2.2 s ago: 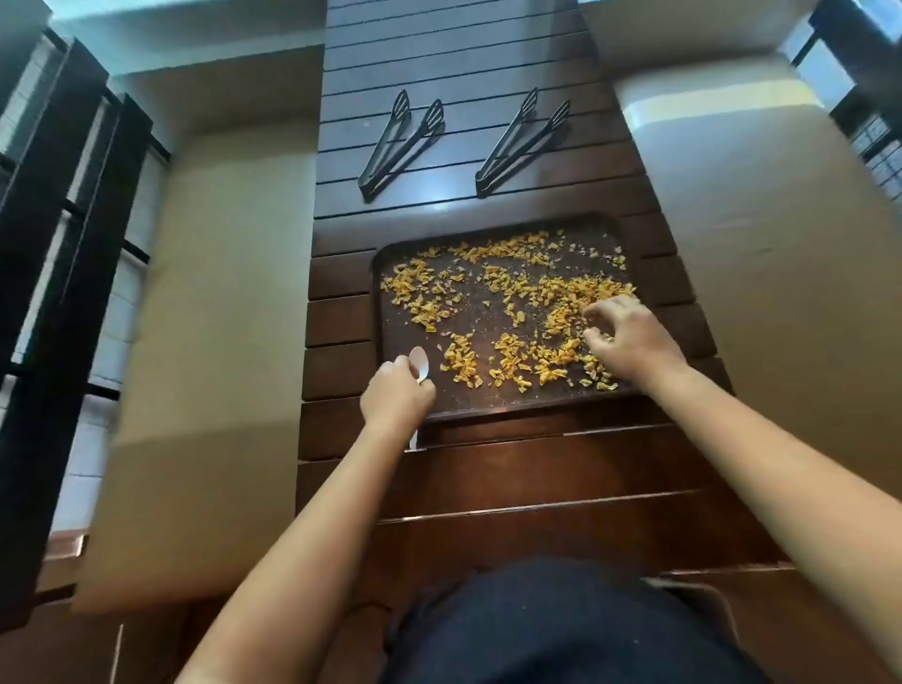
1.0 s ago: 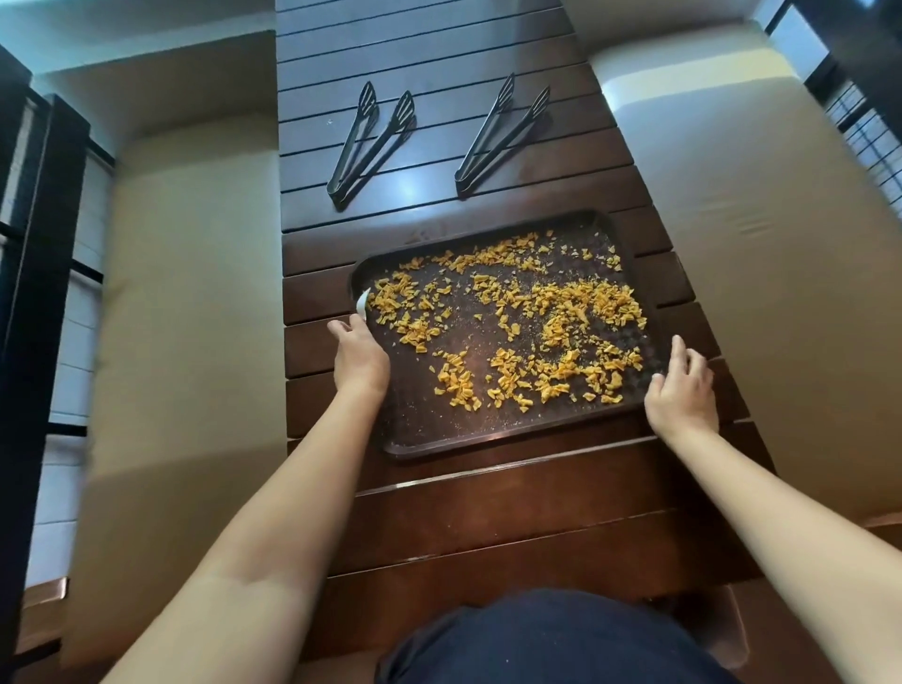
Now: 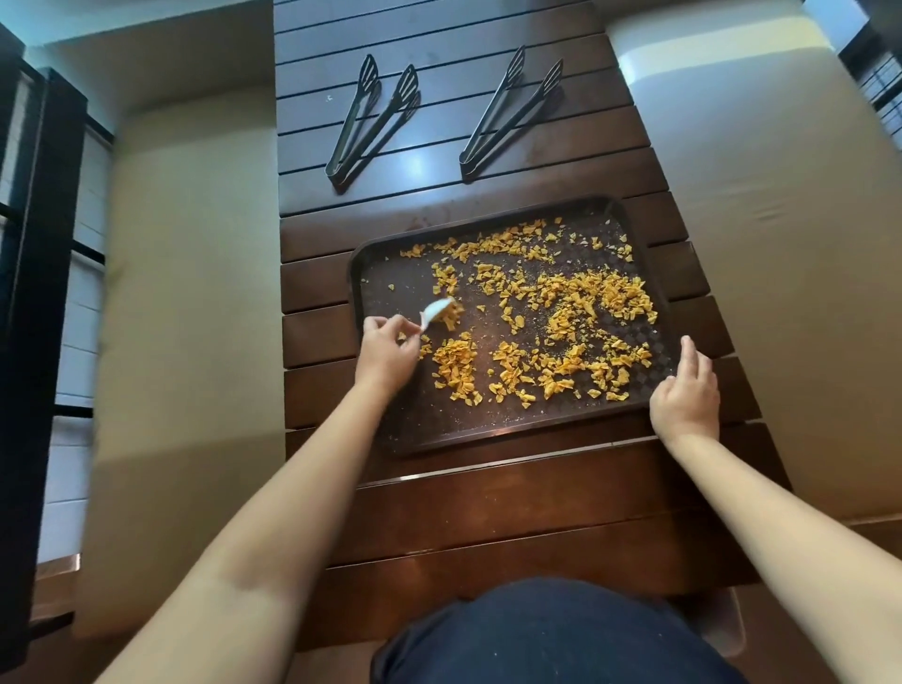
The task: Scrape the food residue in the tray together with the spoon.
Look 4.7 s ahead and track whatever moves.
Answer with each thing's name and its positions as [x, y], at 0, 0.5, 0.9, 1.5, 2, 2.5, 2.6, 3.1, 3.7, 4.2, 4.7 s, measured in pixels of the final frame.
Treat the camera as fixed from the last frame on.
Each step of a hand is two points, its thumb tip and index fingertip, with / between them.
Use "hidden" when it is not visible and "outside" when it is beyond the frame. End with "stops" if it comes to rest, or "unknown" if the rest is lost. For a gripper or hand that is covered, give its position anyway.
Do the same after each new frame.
white plastic spoon: [428, 316] [379, 327] [428, 380] [439, 391] [461, 390] [496, 387] [494, 401] [464, 333] [435, 380] [415, 409] [414, 380]
yellow food crumbs: [524, 313] [529, 321] [528, 324] [535, 324] [540, 324] [549, 323] [549, 324] [540, 324] stops
left hand: [418, 333]/[420, 333] [374, 349]/[374, 348] [410, 388]/[412, 387] [423, 393]/[425, 395] [450, 390]/[449, 390] [484, 392]/[483, 389] [481, 401]/[480, 398] [450, 345]/[454, 340] [421, 376]/[426, 374] [402, 399]/[408, 398] [392, 377]/[398, 377]
right hand: [673, 376]/[689, 339] [670, 375]/[687, 337] [669, 374]/[687, 337] [665, 375]/[686, 340] [665, 374]/[685, 340] [669, 374]/[686, 341] [670, 375]/[686, 340] [633, 395]/[689, 381] [618, 396]/[684, 389] stops

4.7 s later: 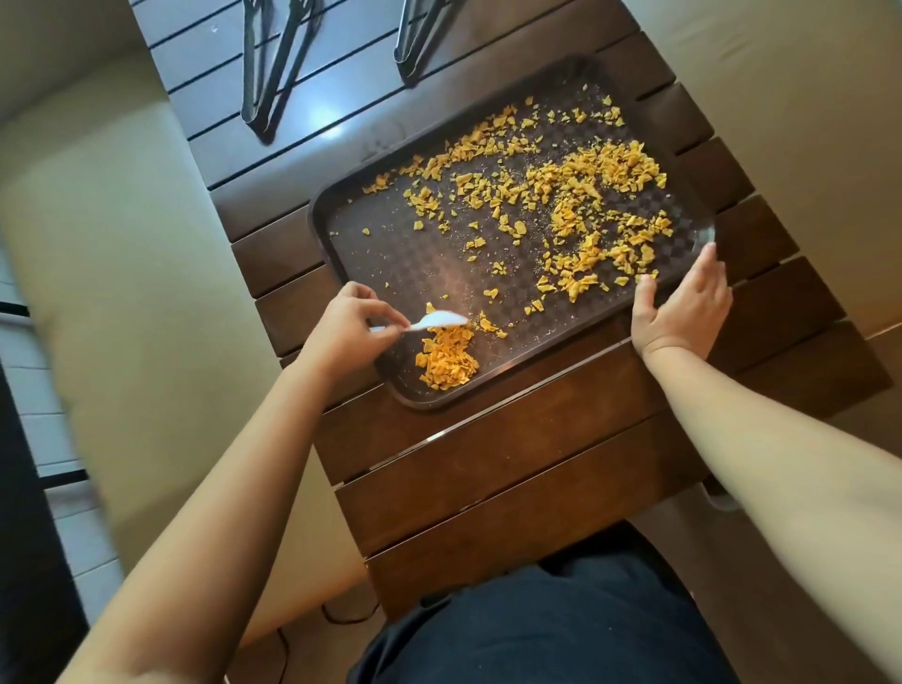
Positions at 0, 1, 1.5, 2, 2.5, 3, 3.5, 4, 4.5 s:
white plastic spoon: [427, 323] [507, 303] [423, 291] [362, 279] [416, 308] [422, 355] [425, 345] [402, 271] [434, 259]
left hand: [403, 326]/[409, 324] [483, 302]/[488, 300] [398, 297]/[403, 295] [344, 299]/[350, 295] [390, 318]/[399, 317] [410, 341]/[413, 338] [406, 339]/[410, 336] [367, 290]/[377, 279] [412, 296]/[422, 275]

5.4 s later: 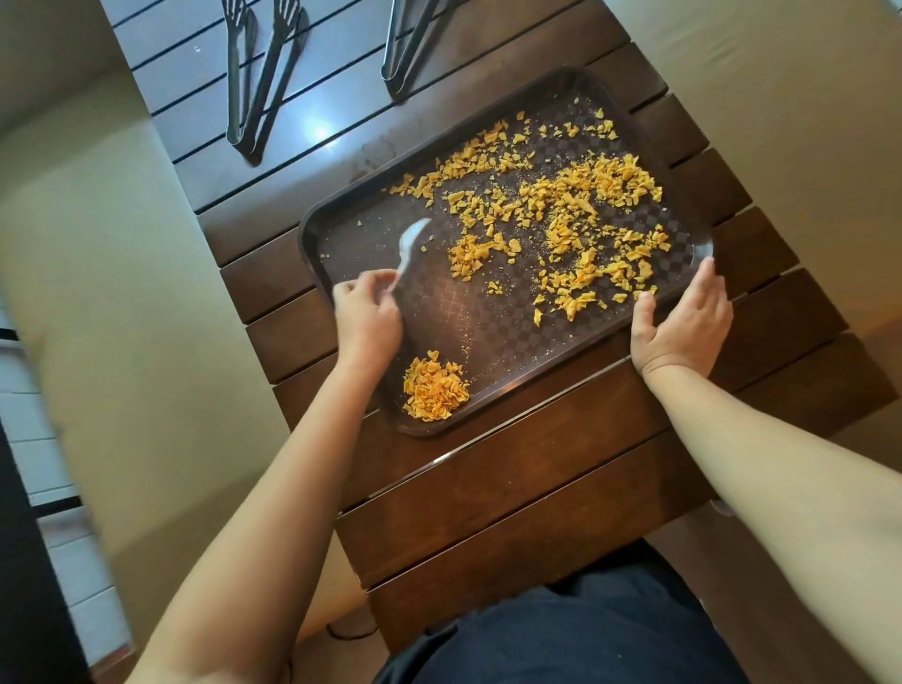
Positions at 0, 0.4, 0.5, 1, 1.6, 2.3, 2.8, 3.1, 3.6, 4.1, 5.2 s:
white plastic spoon: [406, 250] [387, 249] [435, 263] [328, 270] [380, 270] [471, 289] [487, 274] [480, 258] [492, 335] [472, 278] [527, 310]
left hand: [369, 285]/[377, 268] [378, 288]/[385, 270] [413, 295]/[424, 281] [340, 324]/[329, 290] [375, 323]/[369, 298] [451, 316]/[457, 311] [465, 288]/[464, 287] [462, 267]/[459, 264] [468, 323]/[468, 319] [451, 292]/[452, 289] [506, 315]/[505, 310]

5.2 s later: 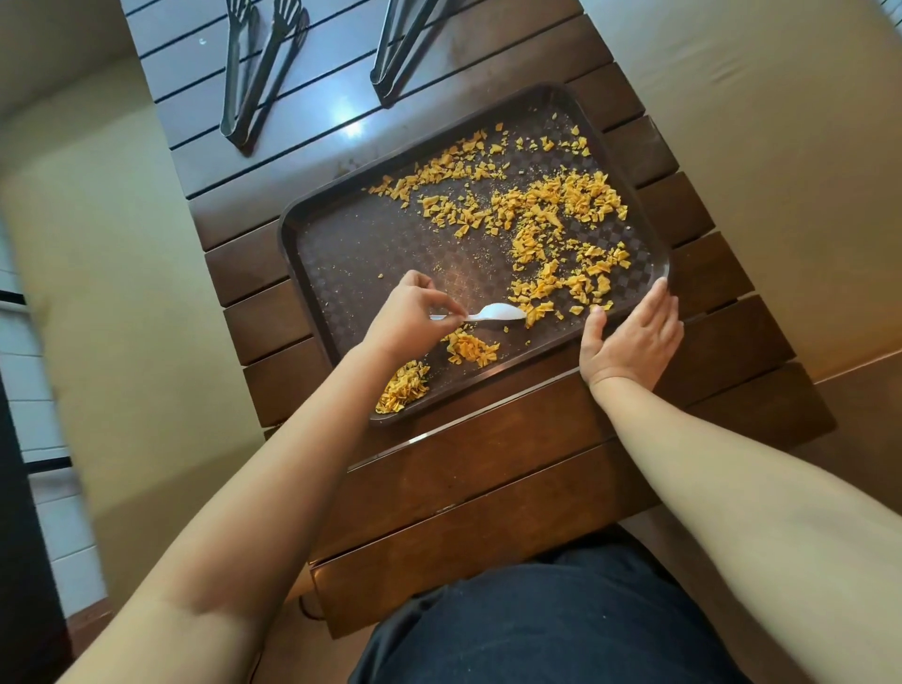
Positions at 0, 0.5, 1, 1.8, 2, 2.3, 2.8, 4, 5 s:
white plastic spoon: [483, 315] [443, 329] [453, 352] [405, 330] [408, 293] [438, 339] [449, 345] [453, 325] [342, 214]
left hand: [462, 318]/[464, 313] [425, 326]/[427, 320] [432, 349]/[433, 342] [378, 334]/[381, 336] [390, 306]/[393, 306] [417, 340]/[418, 338] [433, 345]/[432, 338] [433, 326]/[433, 319] [349, 241]/[341, 227]
right hand: [600, 308]/[667, 281] [601, 308]/[667, 281] [600, 308]/[667, 281] [601, 307]/[667, 282] [602, 307]/[669, 280] [600, 307]/[667, 280] [601, 307]/[668, 280] [601, 307]/[668, 281] [628, 293]/[685, 268]

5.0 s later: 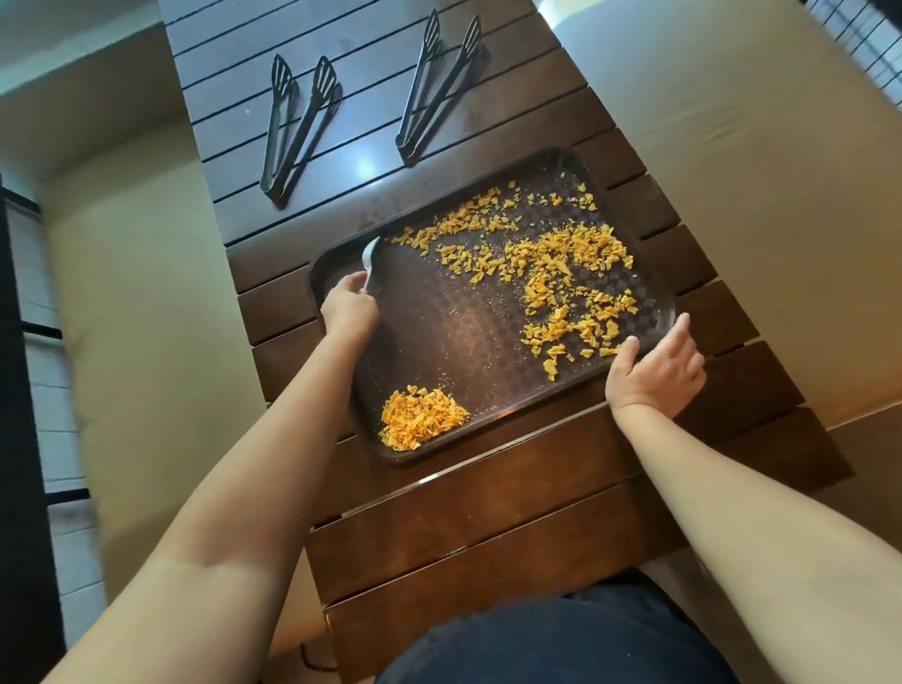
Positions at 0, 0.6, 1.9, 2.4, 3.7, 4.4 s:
white plastic spoon: [368, 261] [444, 263] [477, 299] [488, 336] [469, 357] [484, 325]
left hand: [373, 285]/[366, 272] [418, 292]/[425, 278] [448, 319]/[462, 315] [456, 341]/[470, 336] [441, 357]/[454, 357] [461, 340]/[472, 337]

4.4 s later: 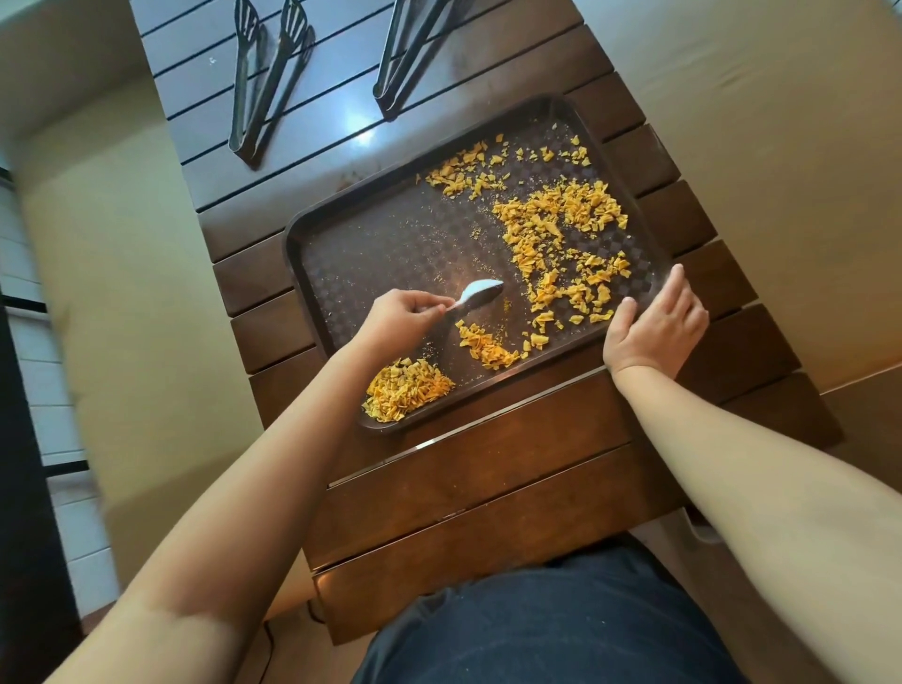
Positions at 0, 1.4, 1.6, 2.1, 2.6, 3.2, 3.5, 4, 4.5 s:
white plastic spoon: [468, 293] [484, 339] [458, 359] [467, 344] [479, 331] [428, 308] [436, 361] [382, 210] [479, 213]
left hand: [444, 309]/[456, 306] [458, 341]/[468, 340] [433, 348]/[443, 348] [439, 343]/[449, 343] [454, 336]/[463, 336] [403, 317]/[413, 315] [409, 358]/[420, 359] [372, 233]/[383, 229] [451, 234]/[468, 234]

